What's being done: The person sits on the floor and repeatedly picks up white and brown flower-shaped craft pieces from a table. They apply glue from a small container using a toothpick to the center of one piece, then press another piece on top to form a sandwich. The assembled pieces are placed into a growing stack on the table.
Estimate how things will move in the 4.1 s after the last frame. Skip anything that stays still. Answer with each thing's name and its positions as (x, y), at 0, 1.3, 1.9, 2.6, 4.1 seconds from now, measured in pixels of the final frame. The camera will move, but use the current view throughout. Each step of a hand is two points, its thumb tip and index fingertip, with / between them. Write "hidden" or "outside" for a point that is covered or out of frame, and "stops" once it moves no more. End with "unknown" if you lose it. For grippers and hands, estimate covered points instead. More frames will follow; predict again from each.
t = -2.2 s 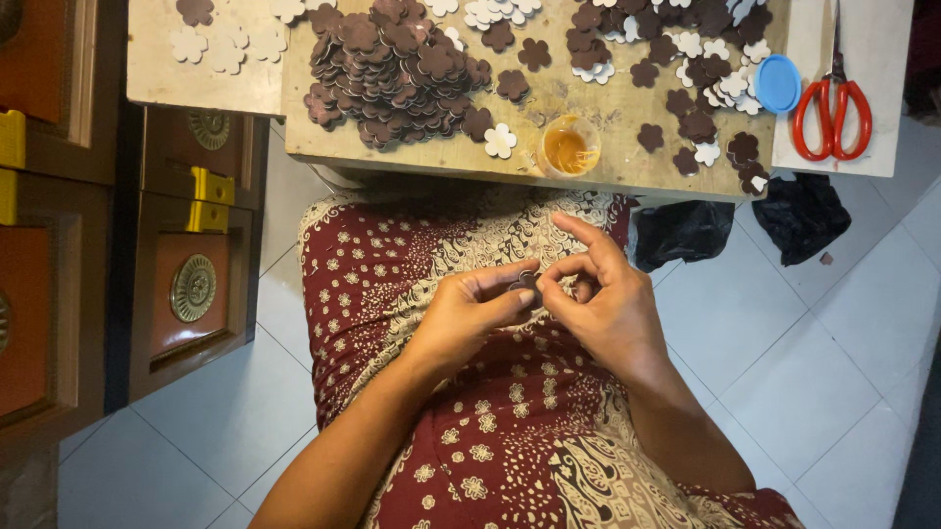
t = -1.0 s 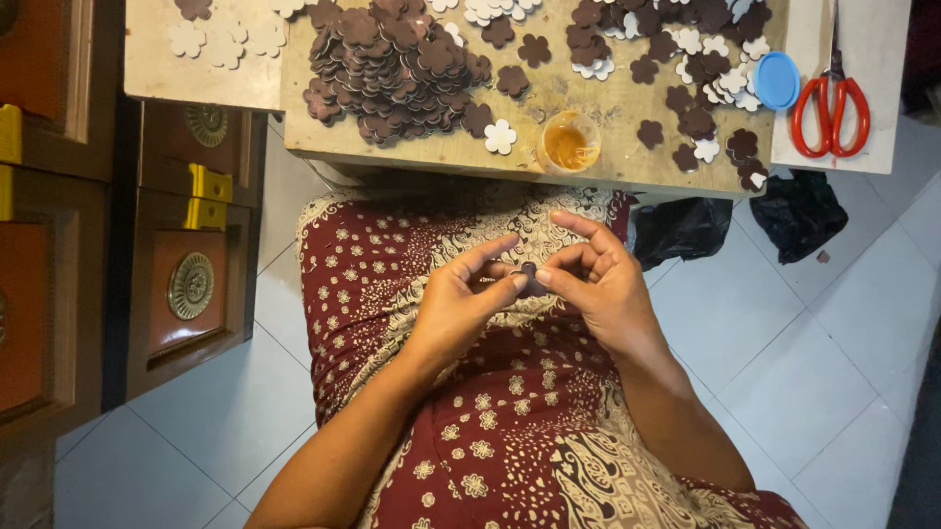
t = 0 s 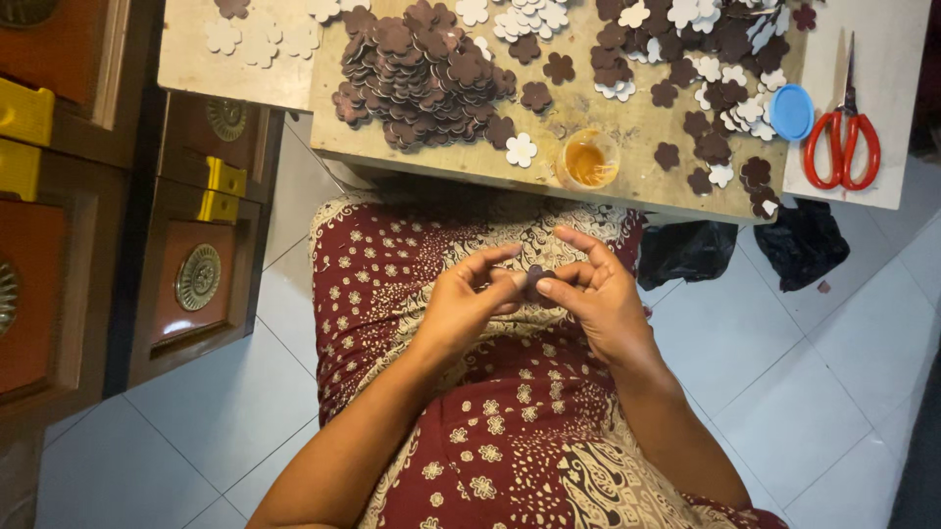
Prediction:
left hand: (517, 277)/(520, 250) (483, 124)/(476, 94) (526, 25)/(519, 27) (533, 25)/(521, 25) (521, 242)/(525, 226)
right hand: (545, 286)/(560, 233) (548, 270)/(582, 209) (595, 261)/(625, 218) (643, 218)/(685, 177) (676, 80)/(712, 22)

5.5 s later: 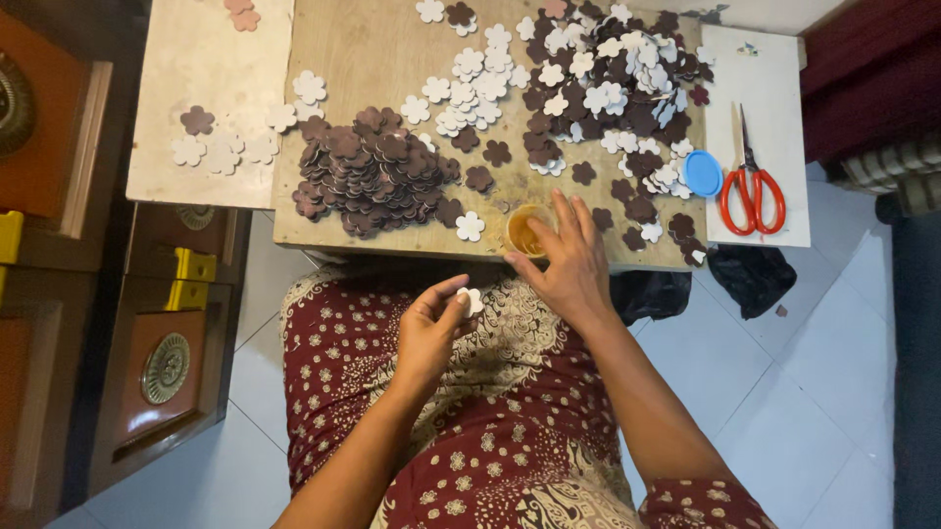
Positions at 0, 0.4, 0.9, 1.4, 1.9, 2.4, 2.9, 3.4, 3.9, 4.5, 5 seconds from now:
flower cutout with white and dark brown sides: (470, 301) (472, 300) (474, 296) (492, 306) (497, 312) (499, 318) (509, 329) (533, 305) (545, 326) (537, 325) (546, 312)
left hand: (463, 295)/(468, 279) (466, 296)/(468, 279) (466, 295)/(469, 274) (477, 304)/(483, 276) (479, 310)/(486, 281) (484, 312)/(490, 285) (499, 325)/(512, 301) (486, 188)/(490, 166) (448, 98)/(448, 98) (450, 91)/(435, 89) (480, 240)/(479, 228)
right hand: (509, 257)/(533, 221) (507, 254)/(529, 231) (514, 299)/(536, 281) (519, 324)/(503, 308) (510, 336)/(496, 312) (565, 302)/(562, 279) (525, 332)/(534, 284) (549, 315)/(566, 275) (562, 336)/(577, 299) (556, 333)/(570, 295) (568, 314)/(584, 271)

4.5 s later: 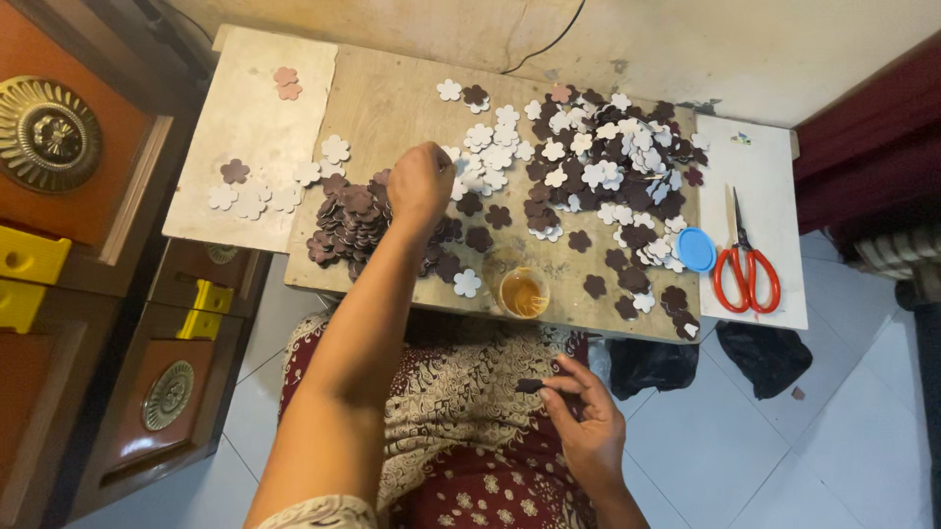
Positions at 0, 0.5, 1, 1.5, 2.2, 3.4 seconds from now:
flower cutout with white and dark brown sides: (529, 385) (535, 373) (507, 392) (494, 411) (487, 416) (486, 408)
flower cutout with white and brown sides: hidden (492, 304) (492, 379) (487, 402) stops
left hand: (460, 160)/(447, 158) (472, 297)/(474, 286) (475, 376)/(490, 356) (477, 396)/(489, 365) (471, 392)/(486, 358) (479, 405)/(472, 349)
right hand: (547, 396)/(564, 358) (557, 377)/(575, 336) (533, 393)/(546, 340) (514, 410)/(521, 346) (504, 410)/(512, 346) (497, 408)/(511, 346)

